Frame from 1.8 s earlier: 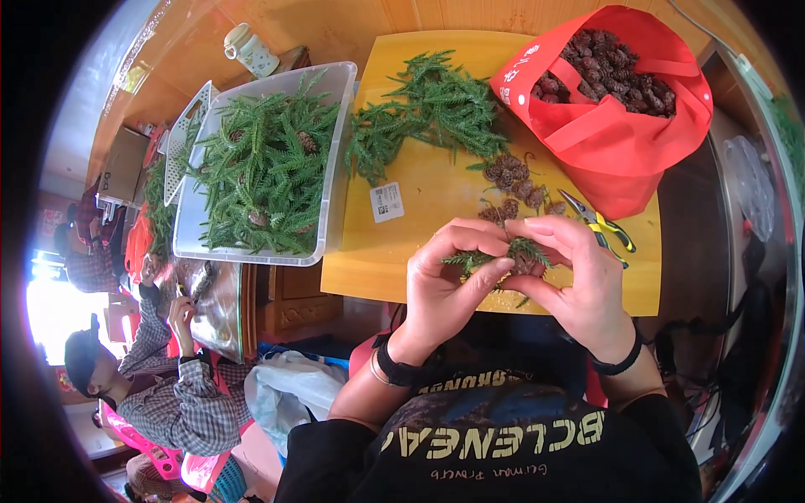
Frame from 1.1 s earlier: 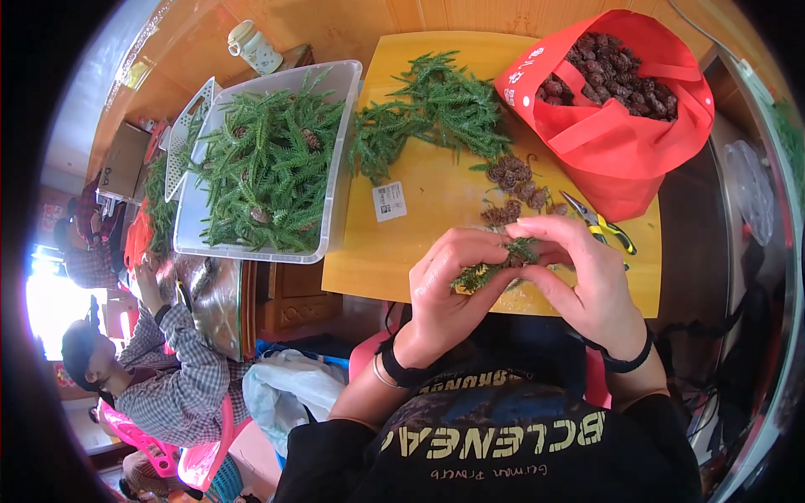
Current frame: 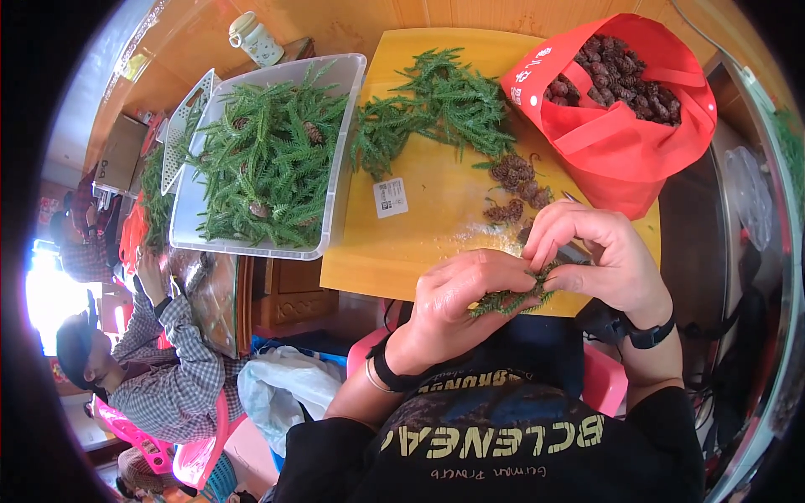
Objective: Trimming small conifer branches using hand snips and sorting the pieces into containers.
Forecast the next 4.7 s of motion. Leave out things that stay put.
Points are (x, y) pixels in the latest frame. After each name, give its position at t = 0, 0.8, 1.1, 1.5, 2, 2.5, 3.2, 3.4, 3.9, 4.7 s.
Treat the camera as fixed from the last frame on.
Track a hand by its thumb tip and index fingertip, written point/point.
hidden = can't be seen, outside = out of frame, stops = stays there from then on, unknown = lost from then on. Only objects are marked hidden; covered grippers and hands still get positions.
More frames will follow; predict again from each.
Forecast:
green conifer sprig with pine cone: (523, 292) (527, 267) (521, 279) (532, 269) (524, 280) (517, 285) (524, 284) (525, 285) (531, 276) (508, 302)
yellow and black pliers: (571, 200) (571, 200) (571, 200) (571, 200) (571, 200) (571, 200) (571, 200) (571, 200) (571, 200) (617, 236)
left hand: (533, 302)/(528, 285) (519, 282)/(524, 277) (522, 285)/(523, 274) (525, 279)/(527, 275) (526, 292)/(527, 287) (528, 291)/(521, 282) (527, 297)/(522, 284) (529, 295)/(524, 283) (525, 288)/(517, 276) (489, 308)/(481, 274)
right hand: (541, 295)/(547, 269) (535, 271)/(561, 268) (531, 267)/(555, 265) (552, 272)/(569, 272) (545, 278)/(566, 271) (539, 273)/(548, 265) (554, 277)/(547, 264) (552, 276)/(552, 261) (584, 245)/(591, 230) (623, 259)/(633, 252)

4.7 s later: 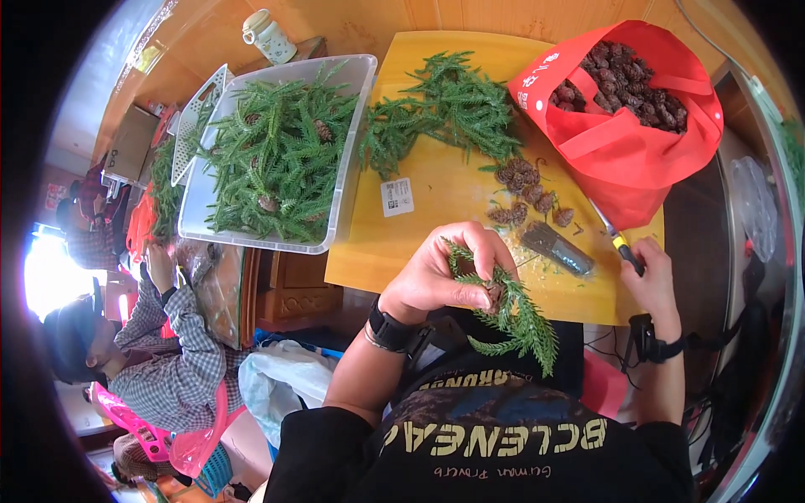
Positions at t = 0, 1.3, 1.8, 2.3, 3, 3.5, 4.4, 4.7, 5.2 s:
green conifer sprig with pine cone: (506, 302) (508, 246) (508, 243) (500, 293) (497, 238) (499, 271) (494, 244) (498, 249) (489, 294)
yellow and black pliers: (619, 241) (579, 248) (580, 255) (575, 266) (571, 244) (573, 259) (565, 249) (562, 250) (563, 264)
left hand: (486, 307)/(480, 273) (504, 252)/(501, 236) (505, 248)/(498, 234) (483, 299)/(478, 263) (495, 244)/(494, 232) (495, 253)/(473, 240) (503, 243)/(489, 227) (495, 233)/(489, 217) (500, 266)/(507, 257)
right hand: (626, 265)/(636, 259) (595, 272)/(617, 268) (600, 297)/(621, 281) (592, 309)/(596, 286) (587, 278)/(604, 272) (590, 296)/(591, 282) (573, 274)/(589, 269) (579, 284)/(590, 276) (571, 295)/(584, 280)

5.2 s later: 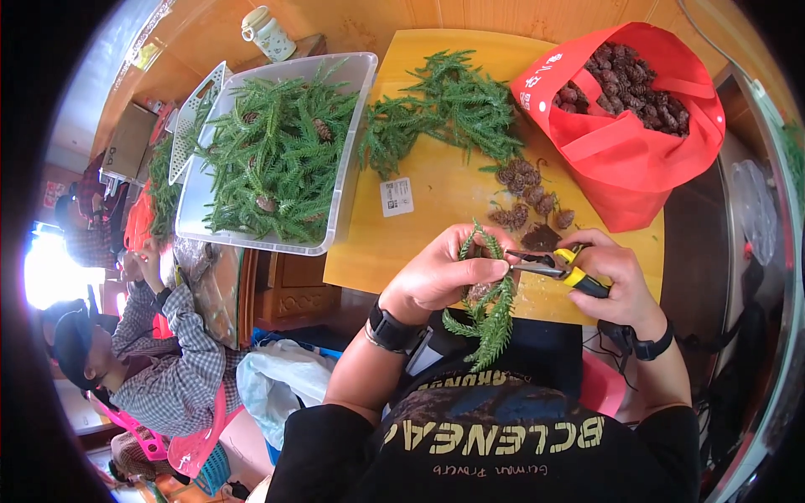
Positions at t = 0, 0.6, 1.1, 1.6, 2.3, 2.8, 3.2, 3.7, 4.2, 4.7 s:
green conifer sprig with pine cone: (491, 297) (500, 258) (499, 283) (500, 284) (508, 250) (492, 280) (507, 248) (489, 283) (500, 246) (487, 276)
left hand: (502, 269)/(509, 260) (501, 242)/(497, 233) (502, 254)/(505, 243) (503, 257)/(507, 247) (502, 243)/(509, 230) (499, 246)/(504, 241) (496, 238)/(506, 223) (494, 248)/(500, 242) (494, 239)/(507, 225) (493, 241)/(500, 237)

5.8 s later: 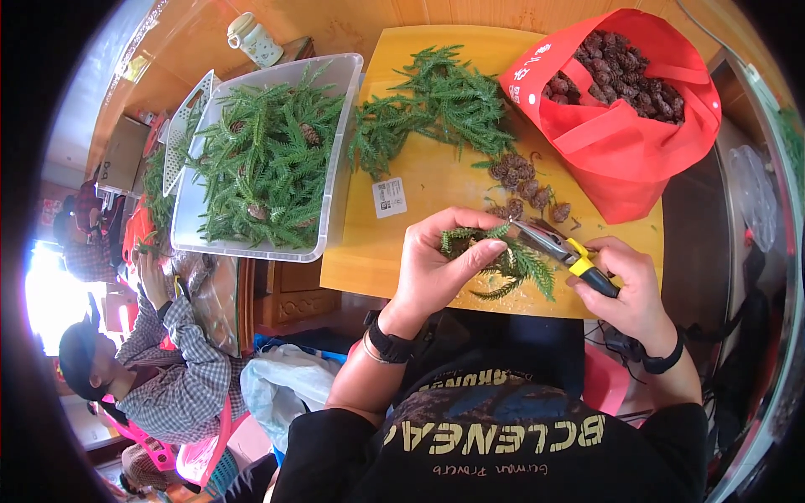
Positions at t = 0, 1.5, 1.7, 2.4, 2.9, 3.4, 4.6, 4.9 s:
green conifer sprig with pine cone: (503, 257) (509, 261) (506, 262) (507, 270) (511, 299) (491, 277) (499, 268) (502, 267)
yellow and black pliers: (574, 257) (578, 265) (579, 266) (588, 311) (586, 332) (576, 311) (573, 260) (574, 260)
left hand: (500, 244)/(499, 227) (501, 259)/(497, 240) (503, 262)/(497, 245) (508, 279)/(506, 263) (511, 308)/(511, 295) (499, 290)/(494, 275) (494, 260)/(494, 250) (499, 262)/(495, 254)
right hand: (584, 289)/(601, 282) (586, 289)/(606, 285) (587, 290)/(608, 286) (608, 337)/(601, 347) (613, 355)/(603, 385) (598, 342)/(592, 349) (589, 287)/(601, 276) (591, 285)/(599, 272)

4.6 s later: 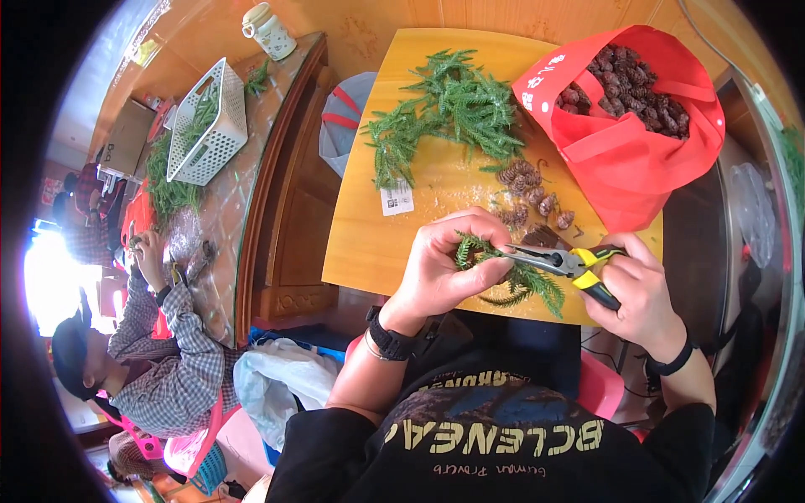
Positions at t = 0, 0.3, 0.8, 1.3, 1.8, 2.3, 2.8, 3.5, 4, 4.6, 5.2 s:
green conifer sprig with pine cone: (506, 269) (509, 269) (501, 262) (487, 258) (485, 261) (484, 263) (483, 264) (486, 265) (487, 262) (505, 253) (508, 248)

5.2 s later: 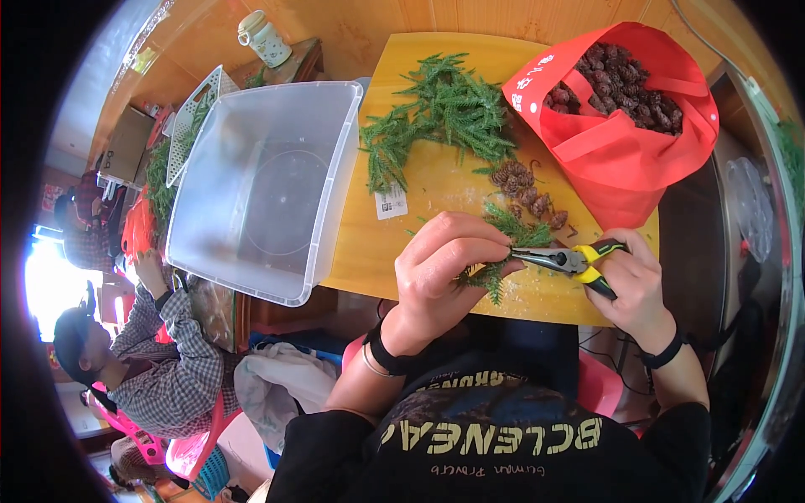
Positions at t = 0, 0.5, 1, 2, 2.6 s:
green conifer sprig with pine cone: (498, 248) (500, 243) (493, 241) (491, 264) (480, 267)

